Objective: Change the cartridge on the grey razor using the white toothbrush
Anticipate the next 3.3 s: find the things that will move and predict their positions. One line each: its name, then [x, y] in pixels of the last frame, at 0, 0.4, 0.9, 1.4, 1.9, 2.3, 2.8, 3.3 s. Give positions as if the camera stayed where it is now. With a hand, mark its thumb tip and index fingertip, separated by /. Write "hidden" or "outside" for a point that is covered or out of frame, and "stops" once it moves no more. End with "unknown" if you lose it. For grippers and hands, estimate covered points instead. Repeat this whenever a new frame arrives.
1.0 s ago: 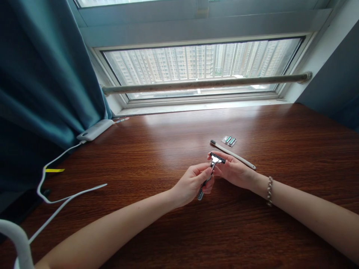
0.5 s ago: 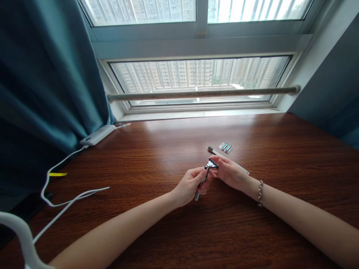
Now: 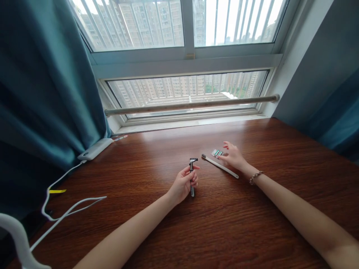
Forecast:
grey razor: [192, 177] [192, 177] [192, 178] [192, 178] [193, 178] [209, 169] [255, 159] [262, 154]
white toothbrush: [220, 166] [220, 166] [220, 166] [220, 166] [219, 166] [242, 157] [267, 151] [269, 152]
clear pack of razor cartridges: [218, 154] [220, 152] [261, 148] [270, 150] stops
left hand: [196, 171]/[198, 169] [195, 171]/[199, 168] [195, 171]/[199, 166] [196, 171]/[200, 167] [197, 170]/[197, 172] [211, 162]/[213, 162] [258, 153]/[255, 155] [260, 157]/[259, 155]
right hand: [218, 156]/[222, 143] [221, 155]/[226, 143] [258, 151]/[270, 141] [268, 153]/[282, 144] [229, 171]/[229, 170] [250, 165]/[251, 171] [271, 159]/[270, 158] [263, 162]/[265, 166]

